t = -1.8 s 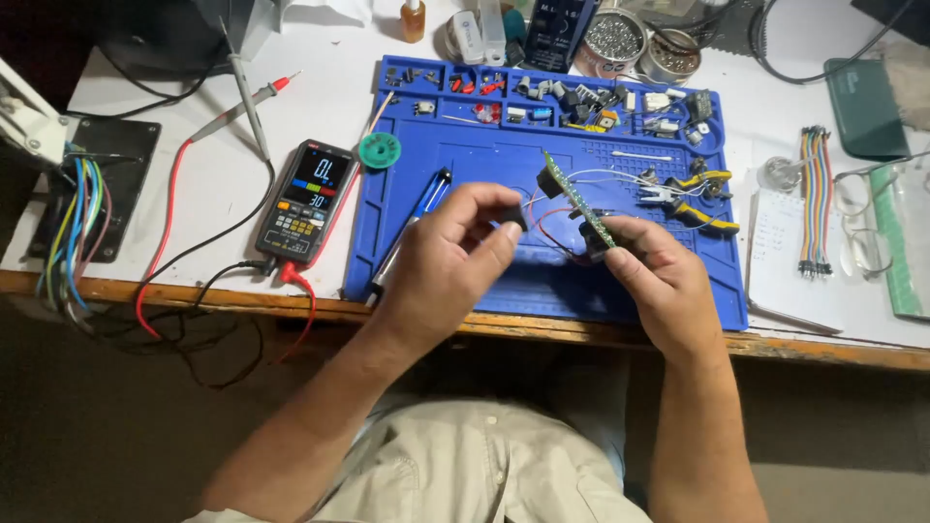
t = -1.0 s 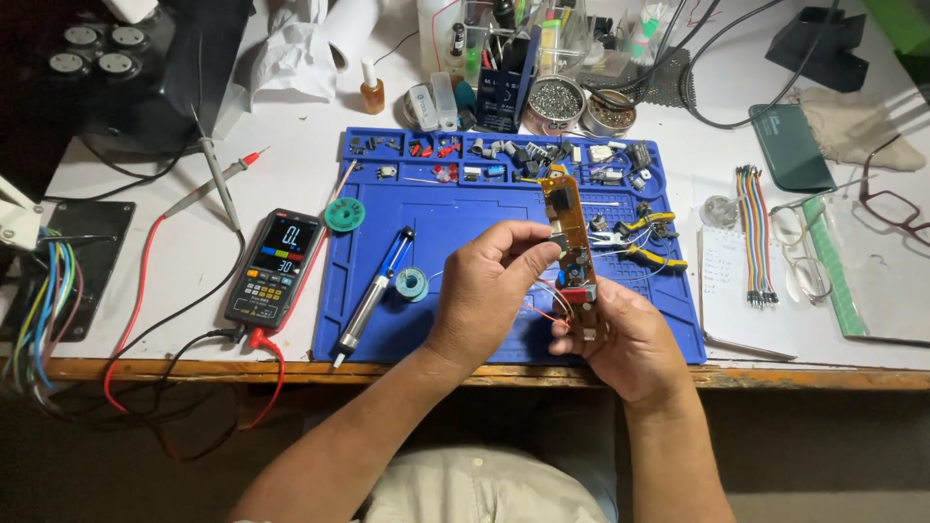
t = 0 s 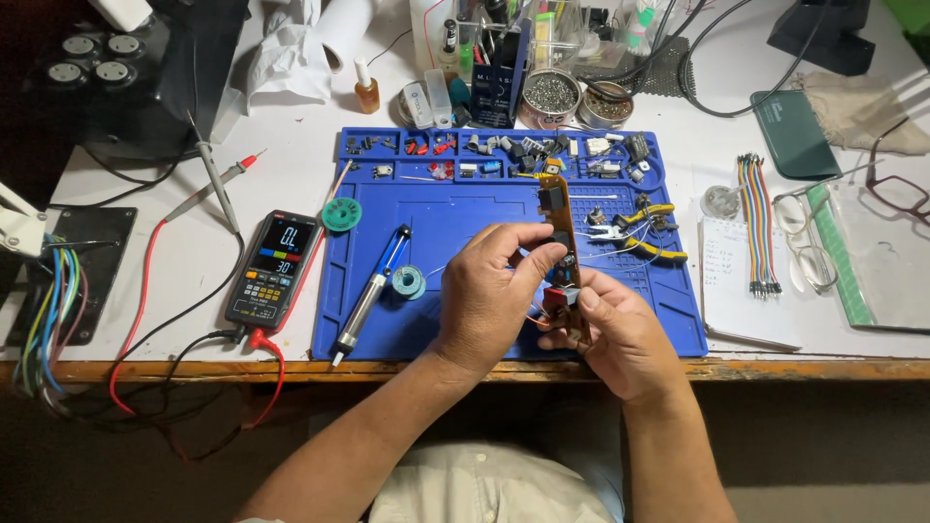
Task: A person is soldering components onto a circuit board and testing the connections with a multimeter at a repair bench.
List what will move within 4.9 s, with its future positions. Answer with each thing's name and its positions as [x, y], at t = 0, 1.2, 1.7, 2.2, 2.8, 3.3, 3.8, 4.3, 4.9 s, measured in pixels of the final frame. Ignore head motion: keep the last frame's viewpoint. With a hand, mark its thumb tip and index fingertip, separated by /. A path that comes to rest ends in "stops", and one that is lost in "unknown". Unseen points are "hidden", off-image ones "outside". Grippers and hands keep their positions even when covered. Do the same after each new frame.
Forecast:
green and brown circuit board with wires: [565, 257] [559, 270] [552, 268] [551, 268] [537, 264] [523, 280] [506, 305] [503, 332] [499, 325]
left hand: [558, 243]/[548, 230] [555, 244]/[541, 233] [548, 247]/[538, 233] [546, 248]/[535, 238] [528, 270]/[524, 252] [511, 281]/[499, 266] [469, 300]/[460, 285] [480, 338]/[489, 308] [481, 340]/[495, 308]
right hand: [584, 291]/[552, 280] [581, 298]/[546, 289] [574, 300]/[546, 293] [571, 301]/[547, 293] [539, 320]/[545, 284] [523, 326]/[544, 281] [536, 338]/[542, 295] [551, 336]/[530, 299] [542, 326]/[515, 294]

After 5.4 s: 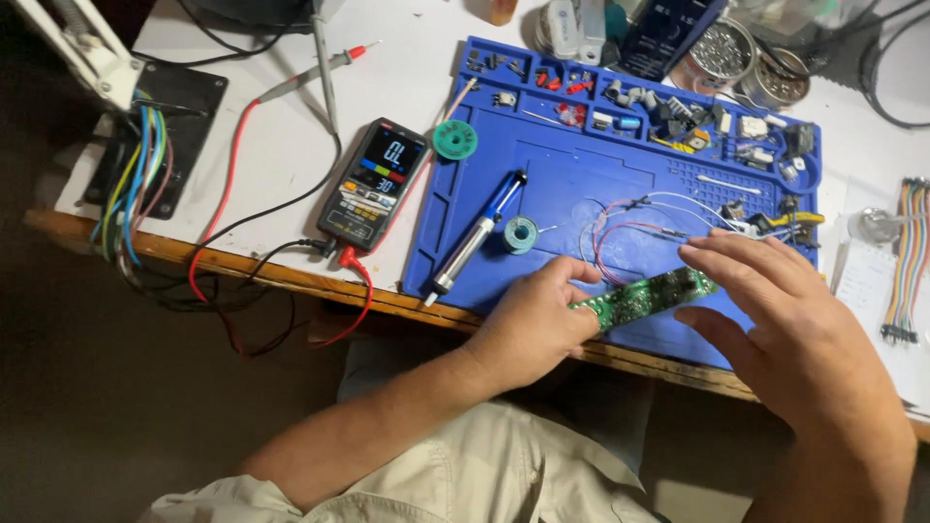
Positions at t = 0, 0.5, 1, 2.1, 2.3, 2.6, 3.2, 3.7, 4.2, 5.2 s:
green and brown circuit board with wires: [634, 302] [639, 298] [627, 300] [664, 330] [662, 336] stops
small amber flux bottle: [501, 10] [501, 10] [500, 4] [676, 358] [674, 366] [679, 378] [655, 389] [628, 376] [619, 373] [570, 168]
white bottle cap with brush: outside outside hidden [718, 369] [716, 375] [740, 388] [712, 387] [669, 374] [703, 369] [781, 363]
left hand: [601, 316]/[603, 282] [597, 313]/[607, 278] [581, 316]/[607, 276] [601, 339]/[625, 315] [594, 347]/[629, 303] [687, 418]/[712, 346] [668, 415]/[661, 410] [637, 385]/[624, 397] [630, 372]/[622, 395] [562, 181]/[563, 171]
right hand: [683, 319]/[687, 253] [637, 69]/[640, 19] outside/[501, 7] [709, 373]/[720, 357] [706, 381]/[719, 365] [744, 398]/[739, 377] [703, 388]/[695, 399] [688, 396]/[677, 366] [723, 390]/[721, 367] [804, 382]/[797, 356]

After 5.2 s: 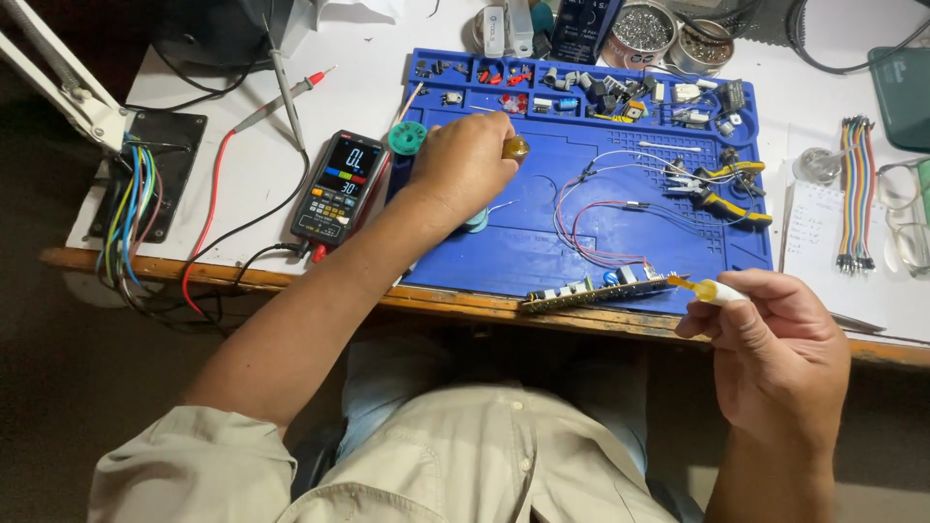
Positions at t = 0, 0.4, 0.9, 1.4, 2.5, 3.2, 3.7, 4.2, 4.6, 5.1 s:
green and brown circuit board with wires: [600, 291] [608, 289] [597, 289] [607, 255] stops
white bottle cap with brush: [718, 292] [693, 301] [663, 284] [637, 287] [629, 287] [612, 287] [616, 287] [620, 285] [624, 284] [650, 278]
left hand: [507, 161]/[507, 152] [572, 331]/[563, 280] [557, 303]/[569, 281] [556, 268]/[577, 273] [555, 268]/[578, 270] stops
right hand: [734, 303]/[729, 282] [704, 309]/[705, 293] [672, 292]/[672, 276] [640, 296]/[645, 281] [628, 293]/[636, 281] [611, 294]/[616, 280] [614, 294]/[620, 282] [620, 292]/[626, 278] [622, 290]/[629, 277] [654, 285]/[663, 272]

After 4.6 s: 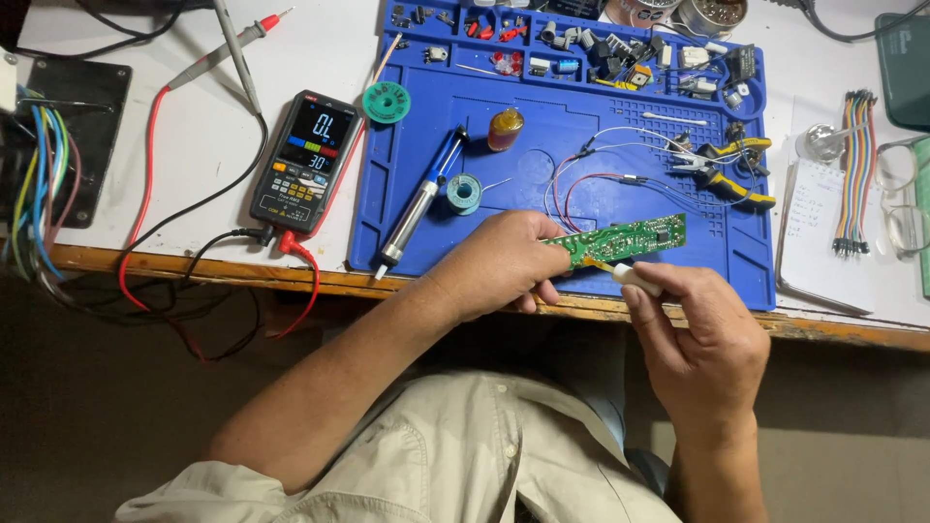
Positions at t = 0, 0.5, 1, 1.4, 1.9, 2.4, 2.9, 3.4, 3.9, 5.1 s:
green and brown circuit board with wires: [610, 243] [609, 248] [601, 270] [590, 270] stops
small amber flux bottle: [504, 129] [504, 129] [504, 129] [504, 129] [513, 116] [548, 198] [560, 212] [568, 228] [546, 232] [511, 40]
white bottle cap with brush: [634, 278] [661, 270] [666, 276] [671, 272] [665, 226] [653, 216] [638, 217] [604, 222] [598, 225] [562, 40]
left hand: [558, 261]/[577, 248] [558, 264]/[573, 252] [540, 271]/[562, 250] [557, 282]/[566, 238] [507, 133]/[500, 135] [515, 196]/[522, 193] [522, 207]/[526, 209] [537, 227]/[537, 222] [526, 233]/[526, 227] [498, 33]/[495, 41]
right hand: [632, 285]/[639, 270] [666, 279]/[676, 265] [671, 284]/[685, 266] [672, 282]/[688, 262] [669, 238]/[686, 211] [659, 227]/[666, 205] [644, 229]/[648, 205] [629, 218]/[636, 242] [603, 237]/[620, 253] [641, 146]/[601, 139]

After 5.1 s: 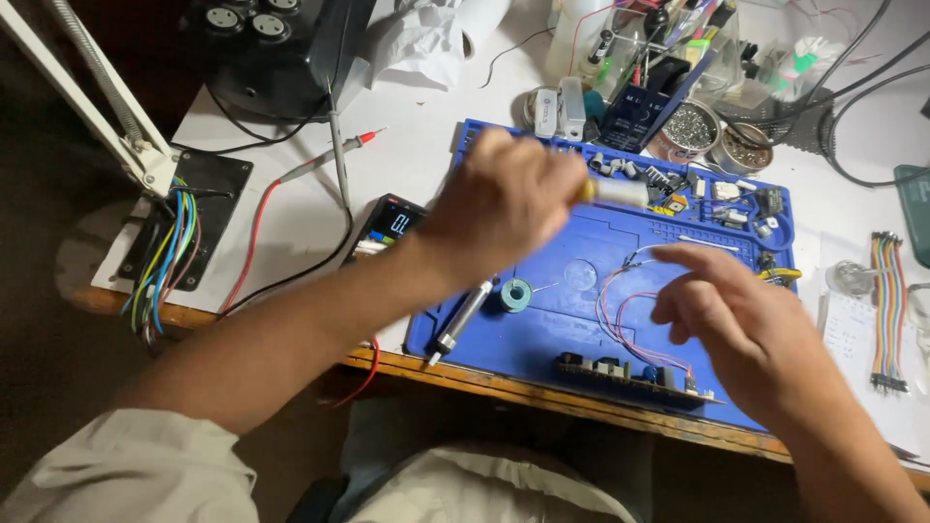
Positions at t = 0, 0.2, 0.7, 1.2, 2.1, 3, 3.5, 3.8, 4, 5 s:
green and brown circuit board with wires: [635, 379] [635, 379] [635, 379] [645, 381] [637, 364] [646, 356] [644, 360] [639, 363] [645, 360] [616, 352]
small amber flux bottle: [581, 190] [507, 69] hidden hidden hidden [502, 99] stops
white bottle cap with brush: [622, 192] [528, 42] hidden hidden hidden hidden hidden hidden hidden [509, 70]
teal solder wire spool: [514, 295] [514, 295] [514, 295] [514, 295] [514, 295] [554, 240] [560, 241] [553, 241] [555, 240] [558, 234]
left hand: [568, 180]/[566, 186] [512, 82]/[502, 83] [544, 146]/[522, 120] [581, 374]/[595, 366] [614, 384]/[631, 385] [627, 386]/[621, 381] [623, 391]/[608, 383] [607, 392]/[616, 391] [605, 393]/[615, 395] [583, 382]/[596, 374]
right hand: [688, 283]/[649, 267] [815, 335]/[790, 289] [732, 427]/[744, 411] [708, 415]/[716, 402] [694, 362]/[692, 342] [547, 254]/[566, 221] [584, 259]/[592, 248] [601, 245]/[576, 244] [611, 242]/[577, 242] outside

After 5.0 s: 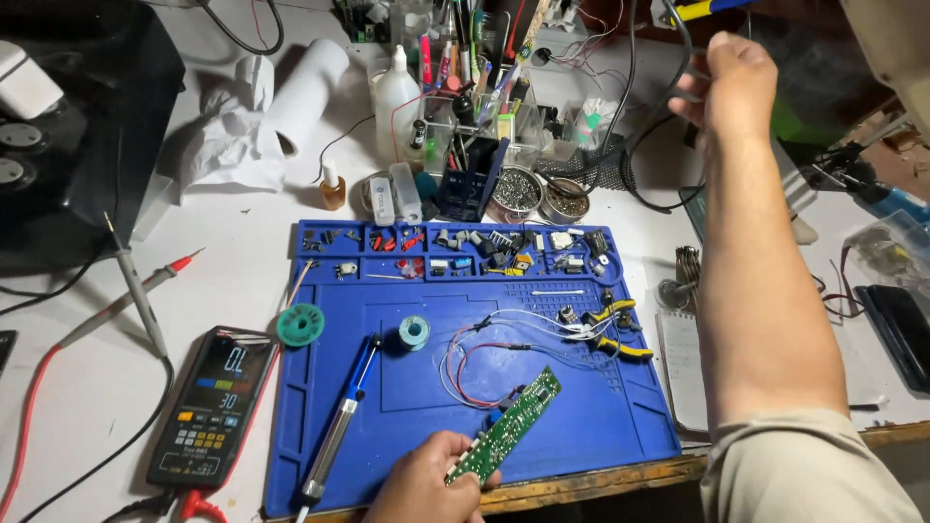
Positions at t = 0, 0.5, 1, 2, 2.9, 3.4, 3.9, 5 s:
yellow and blue soldering iron: [700, 9] hidden hidden [574, 362] [572, 362] [570, 361] [568, 361] [608, 456]
left hand: [474, 480]/[489, 461] [479, 471]/[490, 456] [473, 469]/[485, 444] [475, 466]/[488, 444] stops
right hand: [725, 42]/[712, 46] [693, 64]/[679, 69] [774, 321]/[747, 309] [620, 370]/[612, 360] [616, 369]/[610, 357] [615, 369]/[609, 357] [614, 368]/[609, 356] [651, 460]/[640, 445]

